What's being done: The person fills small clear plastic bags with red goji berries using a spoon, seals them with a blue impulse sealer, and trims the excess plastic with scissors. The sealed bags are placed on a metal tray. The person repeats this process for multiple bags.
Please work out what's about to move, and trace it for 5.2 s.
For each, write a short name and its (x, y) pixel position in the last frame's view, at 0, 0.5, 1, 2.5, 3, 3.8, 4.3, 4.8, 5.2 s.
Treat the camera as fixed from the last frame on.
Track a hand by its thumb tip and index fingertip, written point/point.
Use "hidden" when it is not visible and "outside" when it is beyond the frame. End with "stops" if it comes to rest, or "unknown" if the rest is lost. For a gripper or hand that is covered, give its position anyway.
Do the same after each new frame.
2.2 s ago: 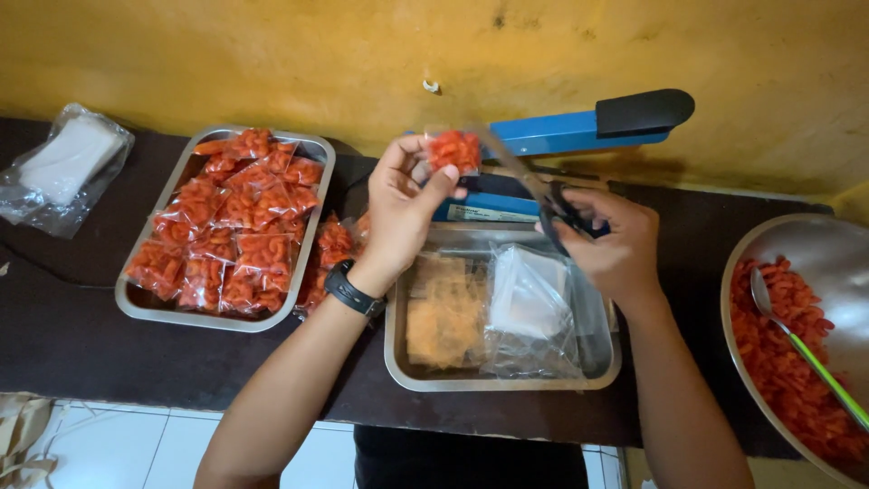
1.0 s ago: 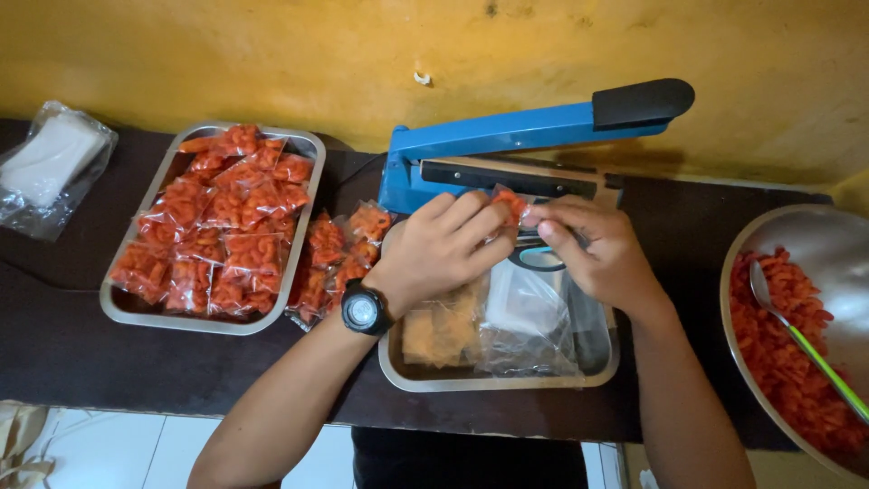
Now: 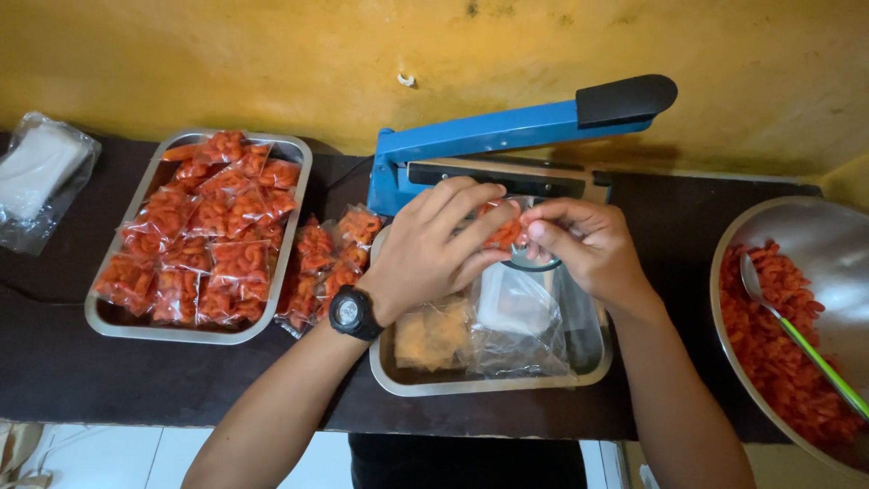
small sealed bag of red berries: (504, 225) (500, 223) (502, 226) (506, 226) (514, 218) (498, 206) (364, 243) (324, 234) (335, 201)
left hand: (513, 252)/(519, 207) (515, 251)/(525, 220) (514, 258)/(524, 219) (508, 239)/(516, 206) (500, 236)/(494, 207) (460, 221)/(466, 198) (290, 267)/(275, 250) (330, 309)/(318, 296) (353, 294)/(334, 280)
right hand: (531, 228)/(523, 220) (528, 230)/(525, 222) (530, 231)/(527, 227) (511, 236)/(513, 221) (515, 229)/(522, 206) (482, 218)/(481, 205) (363, 247)/(349, 222) (327, 259)/(319, 254) (432, 315)/(422, 295)

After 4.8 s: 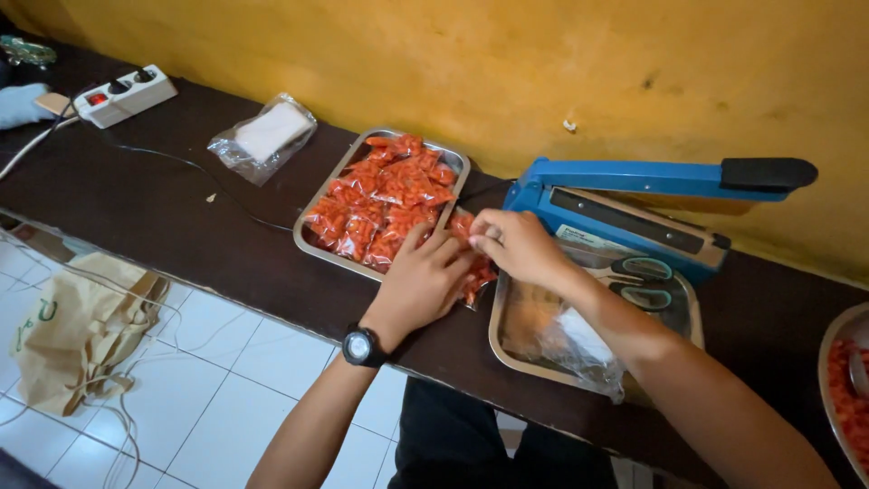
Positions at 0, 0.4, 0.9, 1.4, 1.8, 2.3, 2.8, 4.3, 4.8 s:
small sealed bag of red berries: (463, 228) (479, 204) stops
clear pack of empty plastic bags: (584, 345) (584, 345) (624, 344) (628, 336) (628, 317) (628, 318) (581, 329) (594, 333) (591, 331)
small empty clear plastic bag: hidden hidden hidden hidden hidden hidden hidden (668, 329) (698, 273)
left hand: (474, 277)/(468, 265) (497, 270)/(482, 257) (550, 289)/(551, 282) (565, 325)/(572, 317) (572, 318)/(572, 305) (598, 306)/(599, 293) (580, 298)/(584, 288) (637, 314)/(654, 311) (674, 292)/(687, 250)
right hand: (475, 242)/(470, 236) (551, 308)/(545, 290) (617, 349)/(593, 313) (654, 381)/(638, 333) (675, 297)/(670, 288) (666, 303)/(655, 295) (691, 329)/(709, 284) (694, 342)/(700, 341) (730, 280)/(709, 279)

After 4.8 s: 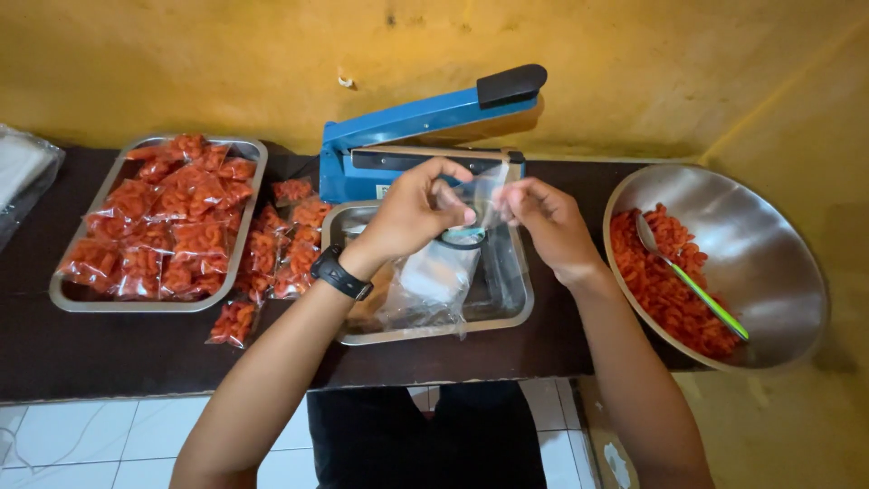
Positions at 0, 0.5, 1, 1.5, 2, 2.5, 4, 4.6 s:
small empty clear plastic bag: (486, 194) (453, 197) (459, 198) (461, 194) (454, 199) (450, 187) (445, 183) (460, 187)
left hand: (471, 219)/(472, 176) (450, 205)/(463, 153) (455, 198)/(452, 201) (456, 194)/(447, 204) (456, 191)/(454, 192) (450, 187)/(443, 175) (445, 188)/(441, 168) (456, 190)/(464, 166)
right hand: (511, 192)/(498, 197) (459, 196)/(458, 185) (468, 190)/(472, 195) (470, 189)/(473, 212) (460, 206)/(458, 186) (465, 207)/(463, 194) (475, 190)/(460, 186) (474, 205)/(467, 204)

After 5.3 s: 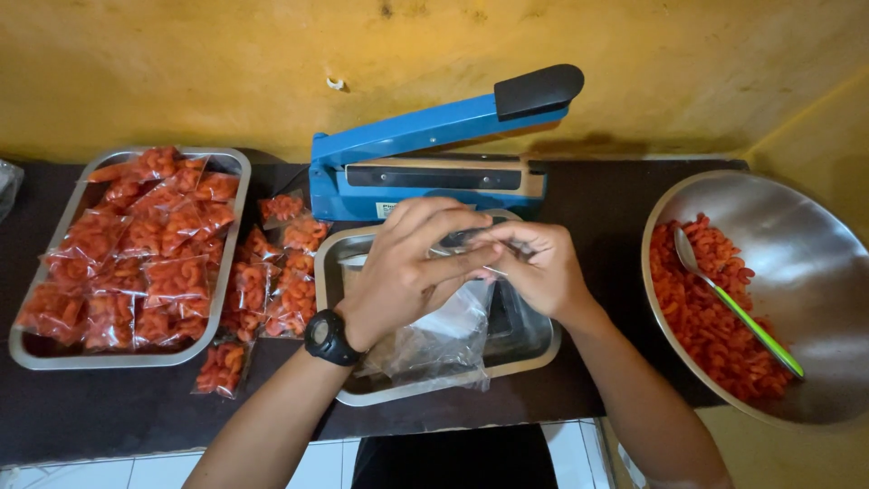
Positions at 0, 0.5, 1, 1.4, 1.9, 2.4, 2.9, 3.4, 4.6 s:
black and teal scissors: (456, 260) (456, 260) (456, 260) (440, 266) (498, 267) (574, 276) (578, 292) (585, 355) (585, 355)
clear pack of empty plastic bags: (444, 322) (444, 322) (444, 322) (444, 322) (444, 322) (444, 322) (444, 322) (440, 318) (605, 282)
small empty clear plastic bag: (468, 247) (470, 233) (446, 212) (434, 216) (445, 232) (496, 273) (482, 259) (467, 257) (534, 235)
left hand: (491, 266)/(495, 257) (469, 237)/(474, 234) (433, 211)/(440, 204) (428, 212)/(431, 207) (435, 232)/(443, 220) (489, 270)/(494, 273) (477, 256)/(483, 251) (465, 255)/(471, 249) (525, 239)/(528, 234)
right hand: (481, 242)/(472, 239) (496, 243)/(489, 233) (482, 290)/(444, 274) (469, 273)/(459, 249) (527, 280)/(532, 252) (566, 295)/(587, 280) (567, 300)/(575, 285) (449, 372)/(451, 326) (572, 321)/(537, 289)

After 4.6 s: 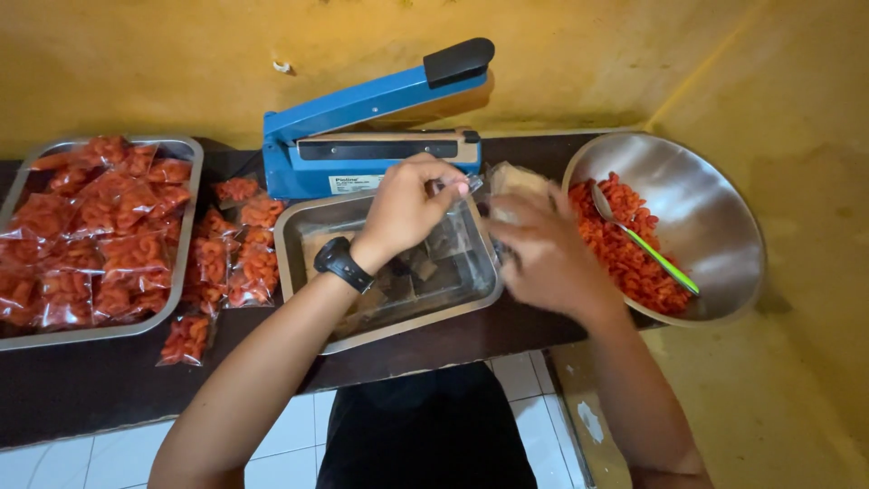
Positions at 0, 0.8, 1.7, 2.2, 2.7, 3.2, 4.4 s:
small empty clear plastic bag: (470, 183) (463, 184) (464, 237) (440, 237) (418, 237) (425, 243) (271, 244)
left hand: (462, 187)/(465, 182) (433, 183)/(437, 171) (462, 195)/(431, 152) (402, 280)/(406, 244) (401, 254)/(397, 237) (387, 277)/(383, 257) (249, 230)/(233, 201)
right hand: (509, 256)/(478, 234) (474, 208)/(472, 187) (467, 247)/(454, 217) (420, 287)/(432, 231) (425, 255)/(424, 241) (433, 244)/(422, 229) (274, 237)/(265, 222)

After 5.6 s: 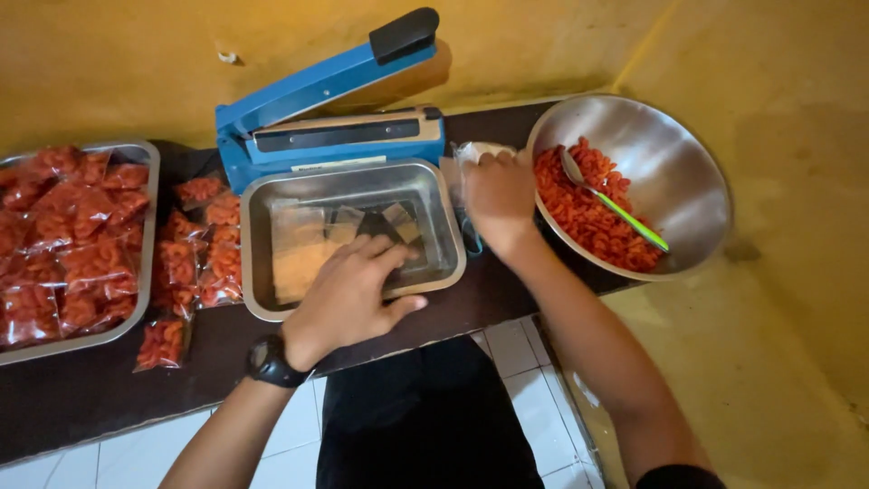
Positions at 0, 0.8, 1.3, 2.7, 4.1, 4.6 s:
clear pack of empty plastic bags: (485, 166) (500, 168) (502, 176) stops
steel tray with plastic scraps: (353, 238) (353, 238) (353, 238) (358, 226) (336, 224) (335, 226)
large steel bowl of red berries: (629, 186) (629, 186) (647, 165) (629, 154) stops
left hand: (413, 307)/(413, 262) (472, 236)/(474, 212) (572, 198)/(577, 182) (262, 225)/(223, 170) (242, 220)/(217, 183) (242, 221)/(215, 185)
right hand: (468, 174)/(471, 180) (482, 205)/(482, 197) (609, 195)/(607, 190) (452, 229)/(452, 181) (357, 272)/(333, 239) (339, 286)/(322, 258)

